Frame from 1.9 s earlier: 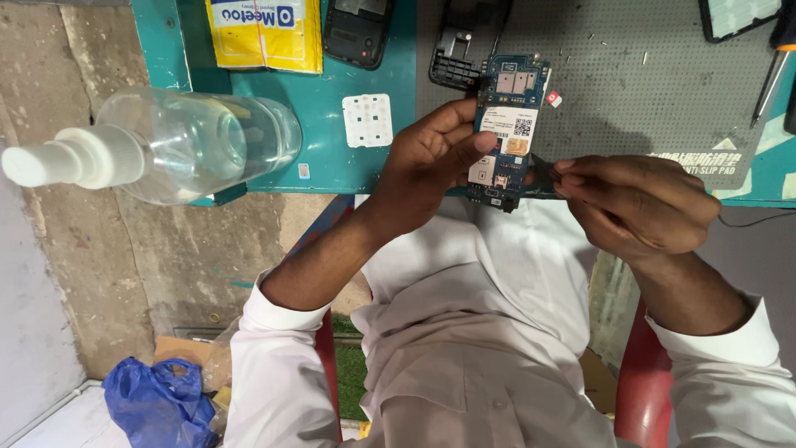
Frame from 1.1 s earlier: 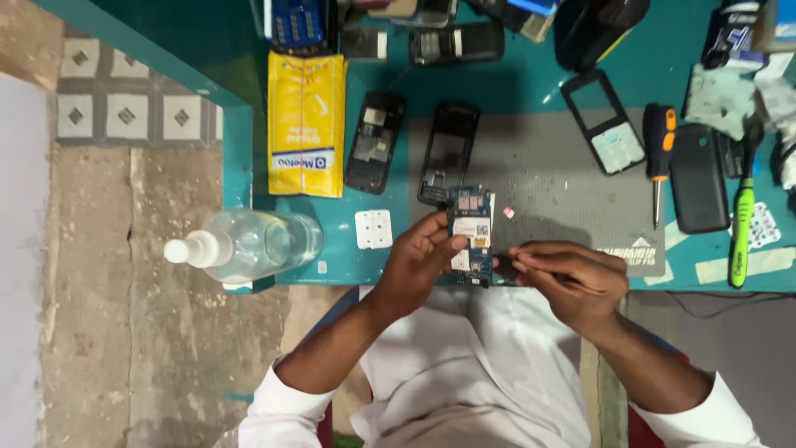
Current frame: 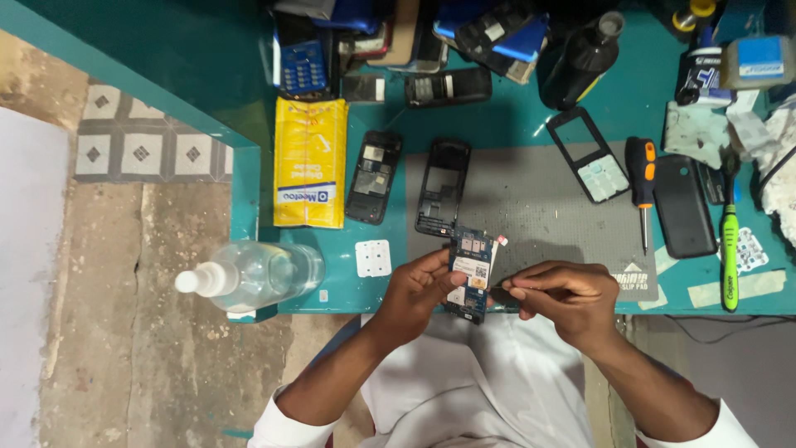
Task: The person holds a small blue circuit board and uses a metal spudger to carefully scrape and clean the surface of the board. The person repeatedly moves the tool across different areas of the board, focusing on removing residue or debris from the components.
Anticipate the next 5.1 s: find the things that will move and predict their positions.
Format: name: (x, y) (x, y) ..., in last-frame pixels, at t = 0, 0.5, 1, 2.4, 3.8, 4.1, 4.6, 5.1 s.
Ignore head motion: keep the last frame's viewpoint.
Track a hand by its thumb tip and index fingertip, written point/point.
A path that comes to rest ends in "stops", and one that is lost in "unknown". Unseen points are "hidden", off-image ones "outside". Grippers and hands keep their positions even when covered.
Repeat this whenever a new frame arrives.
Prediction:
small blue circuit board: (471, 275) (472, 271) (475, 272) (475, 257) (462, 246) (460, 241) (458, 240) (466, 248)
thin metal spudger: (499, 287) (499, 282) (501, 282) (511, 258) (492, 274) (482, 280) (484, 286) (503, 265)
left hand: (461, 274)/(480, 254) (463, 272)/(482, 255) (466, 272)/(485, 257) (464, 259)/(483, 243) (453, 255)/(457, 230) (451, 252)/(456, 227) (449, 252)/(453, 225) (452, 260)/(460, 233)
right hand: (520, 290)/(519, 283) (520, 290)/(519, 283) (523, 282)/(522, 278) (526, 260)/(523, 253) (504, 288)/(504, 288) (494, 296)/(494, 297) (498, 297)/(497, 293) (517, 264)/(516, 256)

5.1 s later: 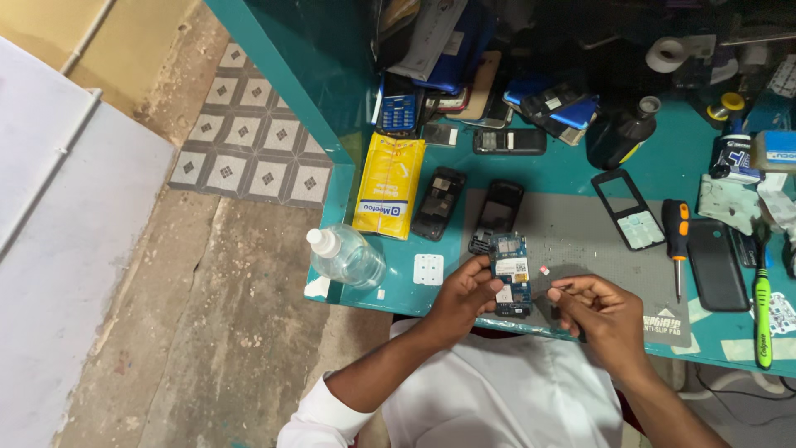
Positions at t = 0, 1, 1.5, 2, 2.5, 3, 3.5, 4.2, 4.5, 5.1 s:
thin metal spudger: (542, 295) (544, 292) (526, 303) (525, 302) (522, 308) (520, 306) (519, 307) (519, 307) (520, 307) (532, 296)
left hand: (499, 281)/(505, 262) (496, 279)/(504, 262) (493, 277)/(501, 260) (498, 282)/(502, 258) (508, 298)/(506, 261) (507, 291)/(505, 261) (507, 294)/(505, 262) (506, 294)/(506, 262) (507, 294)/(506, 262) (510, 300)/(507, 265)
right hand: (556, 294)/(554, 288) (560, 297)/(559, 286) (542, 316)/(539, 306) (541, 316)/(539, 307) (536, 320)/(534, 310) (536, 324)/(533, 311) (536, 325)/(531, 311) (538, 322)/(530, 314) (538, 321)/(531, 310) (547, 303)/(543, 291)

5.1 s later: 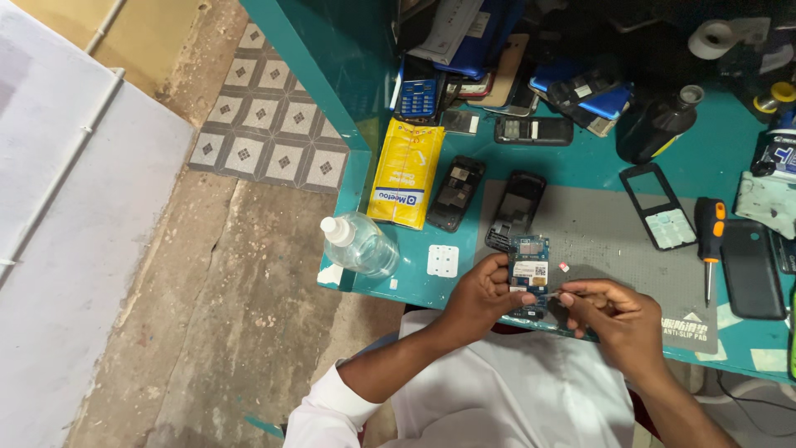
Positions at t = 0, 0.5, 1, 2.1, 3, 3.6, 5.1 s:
thin metal spudger: (552, 294) (553, 291) (554, 290) (550, 291) (548, 291) (549, 293) (540, 283)

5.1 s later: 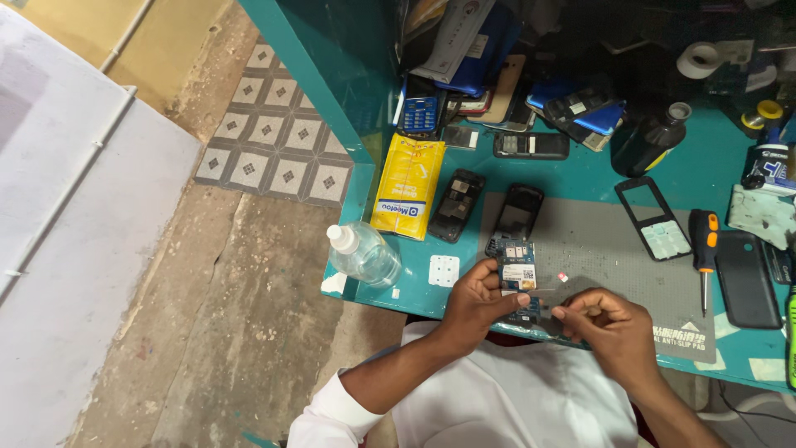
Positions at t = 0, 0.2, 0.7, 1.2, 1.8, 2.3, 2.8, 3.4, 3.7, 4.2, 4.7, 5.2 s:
right hand: (560, 313)/(566, 313) (559, 314)/(558, 311) (564, 313)/(560, 303) (605, 285)/(593, 272) (611, 286)/(595, 276) (609, 286)/(598, 290) (593, 299)/(595, 295) (592, 306)/(588, 299) (581, 309)/(586, 305) (566, 320)/(568, 299) (582, 306)/(590, 279) (577, 306)/(584, 280)

